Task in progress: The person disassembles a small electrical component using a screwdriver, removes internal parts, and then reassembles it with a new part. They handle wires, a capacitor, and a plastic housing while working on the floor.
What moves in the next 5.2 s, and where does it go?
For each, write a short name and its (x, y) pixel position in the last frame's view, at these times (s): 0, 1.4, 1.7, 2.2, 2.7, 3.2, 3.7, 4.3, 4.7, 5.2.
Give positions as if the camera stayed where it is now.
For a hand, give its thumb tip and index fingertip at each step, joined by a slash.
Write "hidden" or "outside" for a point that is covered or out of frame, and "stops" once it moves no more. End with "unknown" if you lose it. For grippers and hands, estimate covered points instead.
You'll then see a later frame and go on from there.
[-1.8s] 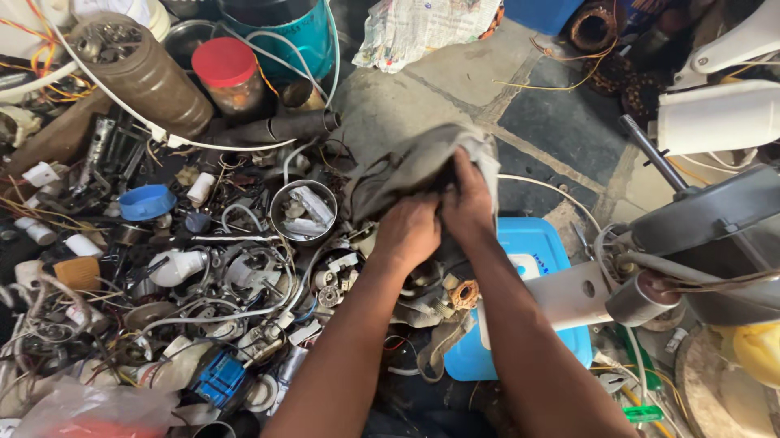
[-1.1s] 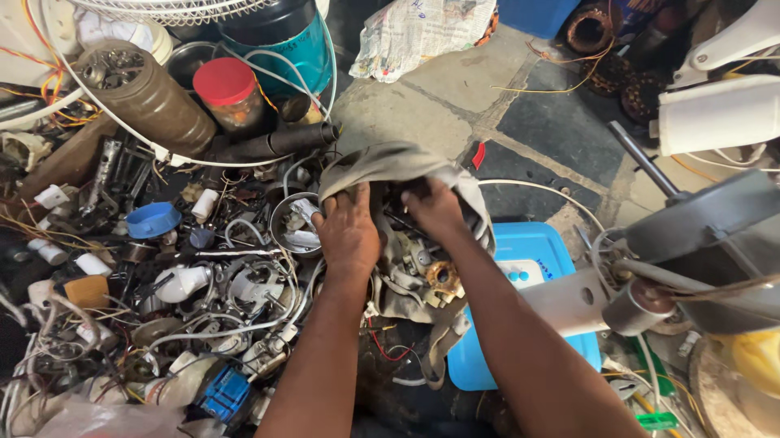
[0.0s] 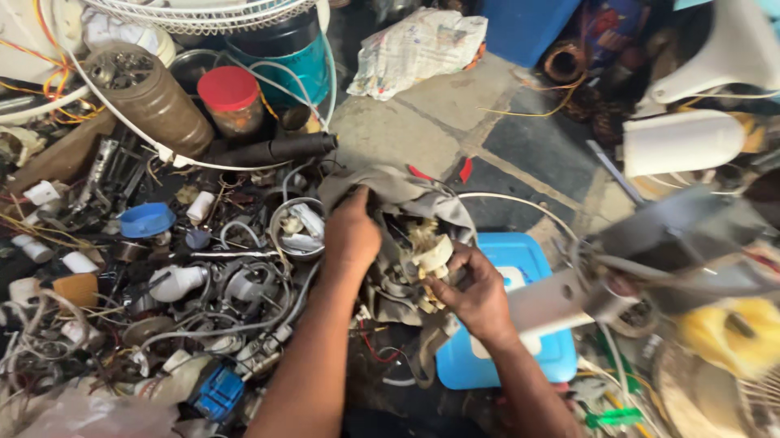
grey cloth bag: (396, 225) (422, 245) stops
cream plastic gearbox housing: (431, 255) (528, 401) (511, 381) (410, 339) (376, 325) hidden hidden (411, 350) stops
small yellow gear on metal shaft: hidden outside outside (644, 434) outside (637, 417) (640, 427) (617, 431) (632, 413) (739, 315)
left hand: (368, 213)/(367, 184) outside/(547, 408) (512, 435)/(529, 391) (415, 366)/(418, 325) (377, 334)/(371, 297) (496, 354)/(501, 332) (572, 417)/(582, 405) outside/(609, 395) (584, 423)/(586, 372) (524, 351)/(524, 314)
right hand: (426, 279)/(447, 267) outside/(598, 416) outside/(602, 423) (670, 428)/(664, 391) (680, 430)/(679, 395) (659, 414)/(654, 379) (647, 414)/(642, 383) (630, 424)/(626, 394) (665, 410)/(662, 382) (739, 302)/(739, 270)

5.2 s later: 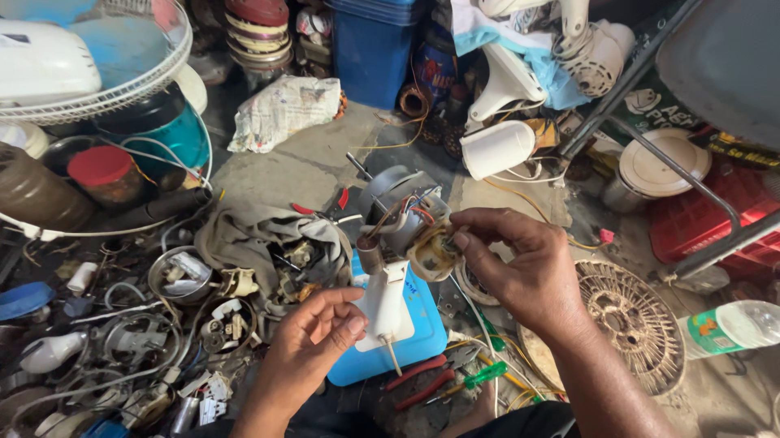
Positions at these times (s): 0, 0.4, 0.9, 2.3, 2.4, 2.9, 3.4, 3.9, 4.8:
small yellow gear on metal shaft: (444, 247) (441, 250) (432, 255) (441, 263) stops
fan motor with gearbox on white and blue stand: (403, 217) (403, 217) (403, 217) (403, 217) (403, 217) (401, 216) (394, 213) (377, 208) (391, 206)
left hand: (357, 324)/(361, 297) (363, 321)/(367, 294) (366, 315)/(371, 287) outside/(512, 437) outside (373, 285)/(375, 267) (380, 280)/(382, 264) (392, 268)/(385, 253) (394, 278)/(402, 262)
right hand: (460, 242)/(458, 221) (458, 254)/(451, 232) (437, 255)/(433, 238) (467, 339)/(471, 325) (466, 338)/(470, 322) (400, 286)/(418, 268) (429, 273)/(434, 274) (501, 282)/(508, 276) (423, 264)/(432, 261)

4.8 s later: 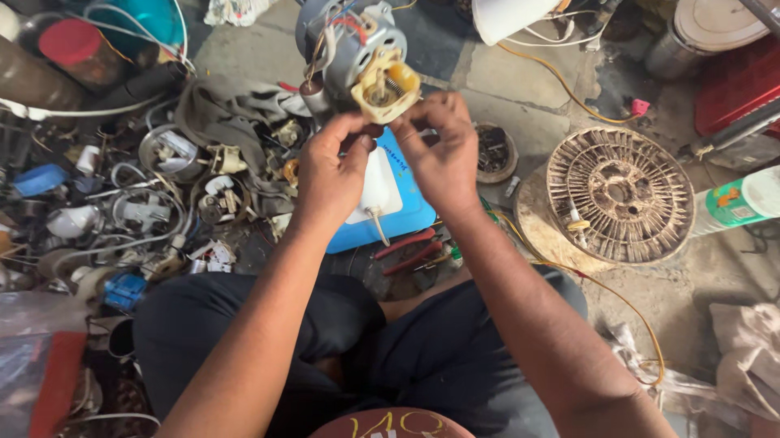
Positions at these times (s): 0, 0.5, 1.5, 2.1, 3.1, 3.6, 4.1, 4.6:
fan motor with gearbox on white and blue stand: (357, 51) (364, 58) (324, 48) (328, 51) (326, 57) (315, 58) (319, 57) (327, 58)
green-handled screwdriver with yellow shaft: (456, 253) (456, 254) (493, 106) (571, 62) (472, 88) (463, 118) (397, 102) (399, 129)
left hand: (367, 140)/(375, 120) (382, 153)/(379, 126) (358, 142)/(346, 114) (379, 128)/(347, 99) (372, 139)/(348, 108) (354, 147)/(330, 107) (337, 146)/(324, 112) (341, 156)/(334, 118)
right hand: (395, 119)/(404, 116) (471, 246)/(472, 239) (492, 130)/(488, 99) (563, 58)/(514, 38) (495, 114)/(481, 88) (483, 120)/(470, 95) (348, 141)/(378, 111) (366, 139)/(377, 128)

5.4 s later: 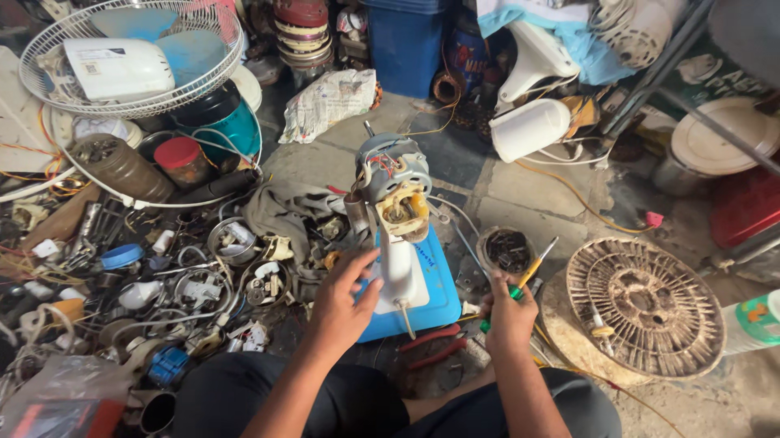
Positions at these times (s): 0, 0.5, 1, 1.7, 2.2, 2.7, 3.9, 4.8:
green-handled screwdriver with yellow shaft: (524, 280) (470, 166) (606, 191) (645, 345) (682, 356) (699, 391) (565, 317) (489, 285)
left hand: (379, 283)/(376, 251) (374, 323)/(375, 304) (373, 335)/(378, 316) (367, 351)/(373, 331) (373, 353)/(378, 334) (378, 357)/(382, 338) (355, 301)/(344, 318) (385, 332)/(379, 314)
right hand: (493, 275)/(498, 278) (436, 191)/(448, 196) (550, 209)/(552, 222) (617, 347)/(639, 335) (657, 338)/(655, 330) (659, 365)/(665, 360) (516, 308)/(530, 297) (482, 297)/(488, 279)

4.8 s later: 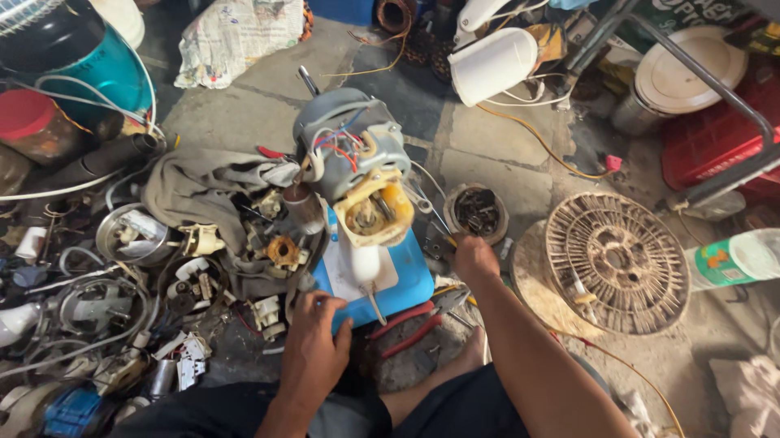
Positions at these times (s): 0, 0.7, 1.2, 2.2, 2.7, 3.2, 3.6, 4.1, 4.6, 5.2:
green-handled screwdriver with yellow shaft: (448, 238) (548, 191) (487, 207) (391, 365) (409, 343) (391, 353) (406, 339) stops
brownish gearbox cover plate: hidden (484, 176) (380, 198) (169, 284) (279, 275) (311, 302) (329, 317) (352, 338) (477, 328) (423, 331)
dirty beige rag: (774, 413) (774, 413) (774, 413) (774, 413) (774, 413) (774, 413) (774, 413) outside (762, 370) (448, 342)
left hand: (350, 320)/(341, 302) (353, 286)/(343, 265) (368, 247)/(315, 180) (120, 290)/(148, 257) (245, 264)/(273, 249) (269, 287)/(285, 269) (360, 287)/(371, 282) (352, 280)/(364, 284) (454, 297)/(499, 297) (402, 304)/(431, 301)
right hand: (446, 257)/(450, 236) (489, 199)/(498, 176) (400, 232)/(424, 185) (375, 382)/(379, 368) (402, 355)/(392, 343) (407, 398)/(408, 378) outside outside/(771, 410) (755, 347)/outside (457, 378)/(445, 360)

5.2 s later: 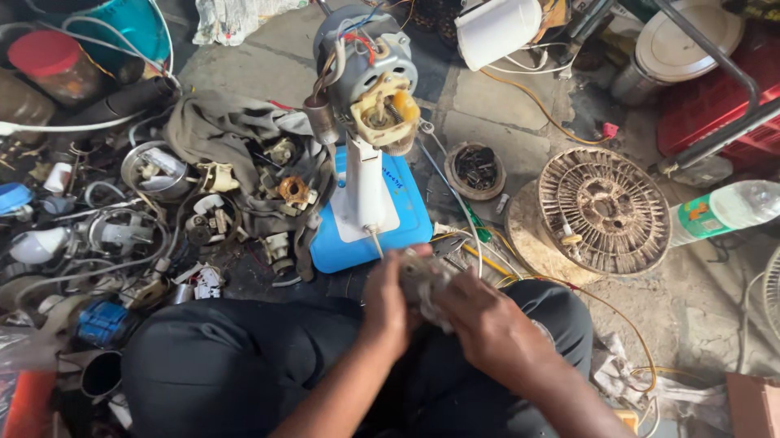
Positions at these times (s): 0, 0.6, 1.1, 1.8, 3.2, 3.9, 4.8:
brownish gearbox cover plate: (417, 277) (406, 266) (405, 256) (388, 253) (363, 199) (387, 93) hidden
dirty beige rag: (441, 290) (436, 289) (413, 278) (385, 291) hidden (431, 306) hidden
left hand: (398, 251)/(426, 250) (378, 249)/(410, 251) (384, 243)/(404, 250) (357, 231)/(391, 234) (328, 212)/(357, 178) (388, 123)/(356, 67) unknown
right hand: (448, 315)/(437, 298) (444, 228)/(446, 221) (422, 241)/(433, 238) (413, 318)/(392, 295) (374, 255)/(394, 189) (411, 132)/(417, 78) (411, 170)/(417, 119)

